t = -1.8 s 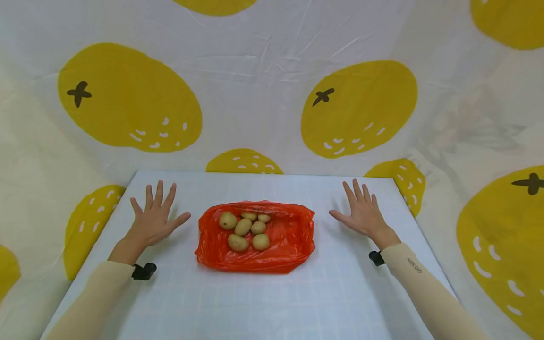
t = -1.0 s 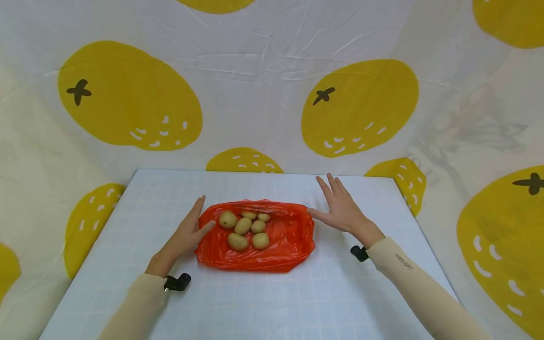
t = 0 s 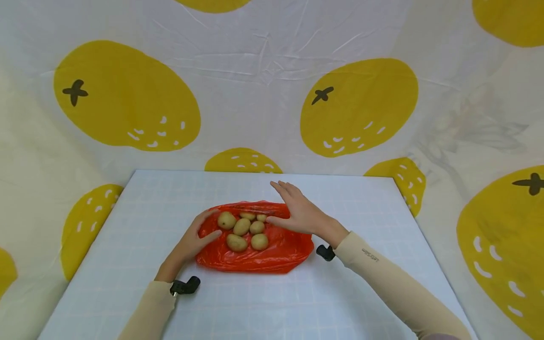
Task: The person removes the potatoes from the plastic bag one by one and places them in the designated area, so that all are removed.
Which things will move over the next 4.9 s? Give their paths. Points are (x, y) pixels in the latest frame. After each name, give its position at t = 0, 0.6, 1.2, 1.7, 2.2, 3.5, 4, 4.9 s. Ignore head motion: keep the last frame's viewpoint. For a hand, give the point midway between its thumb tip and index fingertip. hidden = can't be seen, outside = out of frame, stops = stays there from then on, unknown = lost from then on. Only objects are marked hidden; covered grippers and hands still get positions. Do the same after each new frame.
right hand: (268, 202) (249, 208) (242, 211) (234, 217) (227, 219) (221, 220) stops

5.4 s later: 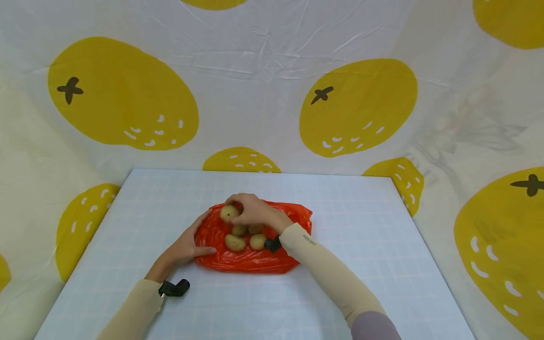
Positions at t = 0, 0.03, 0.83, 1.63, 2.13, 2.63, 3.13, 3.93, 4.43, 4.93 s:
round potato with a dark spot: (230, 213) (230, 213) (254, 194) (292, 189) (313, 196) (321, 201) stops
right hand: (224, 216) (224, 216) (250, 195) (290, 191) (310, 195) (318, 201) (318, 202) (319, 202) (319, 203) (321, 194)

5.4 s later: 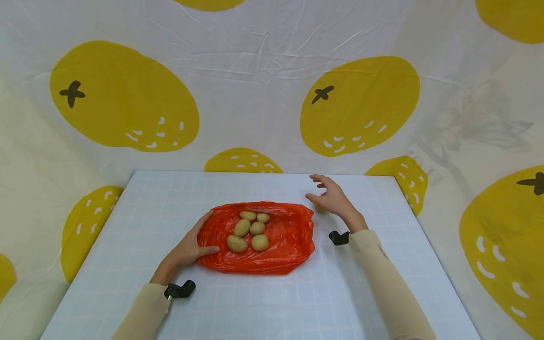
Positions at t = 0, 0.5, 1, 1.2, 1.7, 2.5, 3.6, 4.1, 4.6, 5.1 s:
right hand: (308, 187) (291, 183) (266, 189) (257, 196) (247, 210) (233, 234) (227, 246) (227, 252) (226, 253) (227, 248)

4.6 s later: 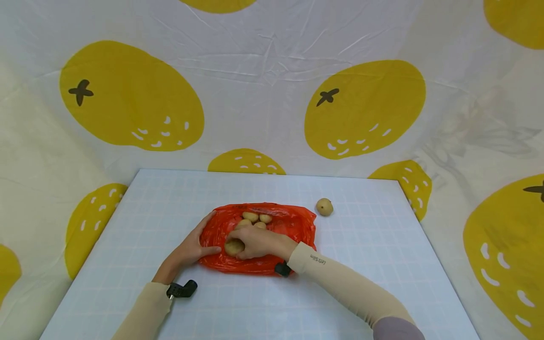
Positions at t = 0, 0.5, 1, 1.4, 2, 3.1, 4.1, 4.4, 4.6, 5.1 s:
oblong potato: (235, 246) (236, 243) (241, 230) (248, 219) (265, 206) (288, 194) (323, 195) (332, 198) (336, 200) (341, 205)
right hand: (228, 253) (230, 248) (237, 234) (244, 224) (262, 209) (285, 197) (321, 195) (329, 197) (334, 200) (341, 205)

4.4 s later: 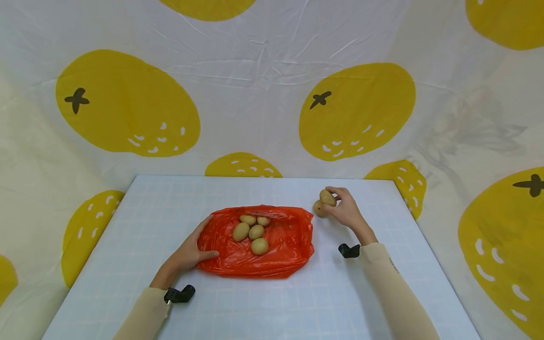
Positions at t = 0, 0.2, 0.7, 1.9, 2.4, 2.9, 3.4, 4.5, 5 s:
oblong potato: (328, 198) (332, 200) (338, 206) stops
right hand: (325, 198) (330, 201) (338, 205) (336, 206) (335, 204) (336, 204) (337, 201) (300, 189) (272, 205)

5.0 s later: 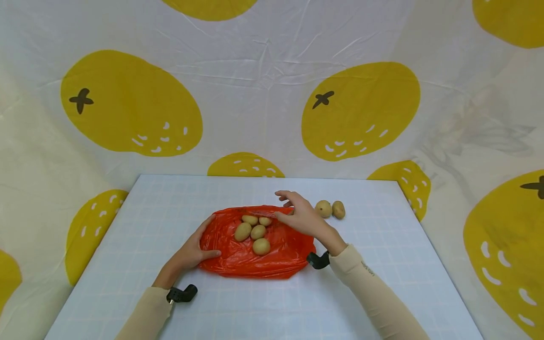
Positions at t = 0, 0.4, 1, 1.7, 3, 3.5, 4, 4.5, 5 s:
right hand: (274, 205) (263, 214) (246, 222) (232, 230) (227, 239) (228, 241) (228, 241) (229, 239) (229, 232)

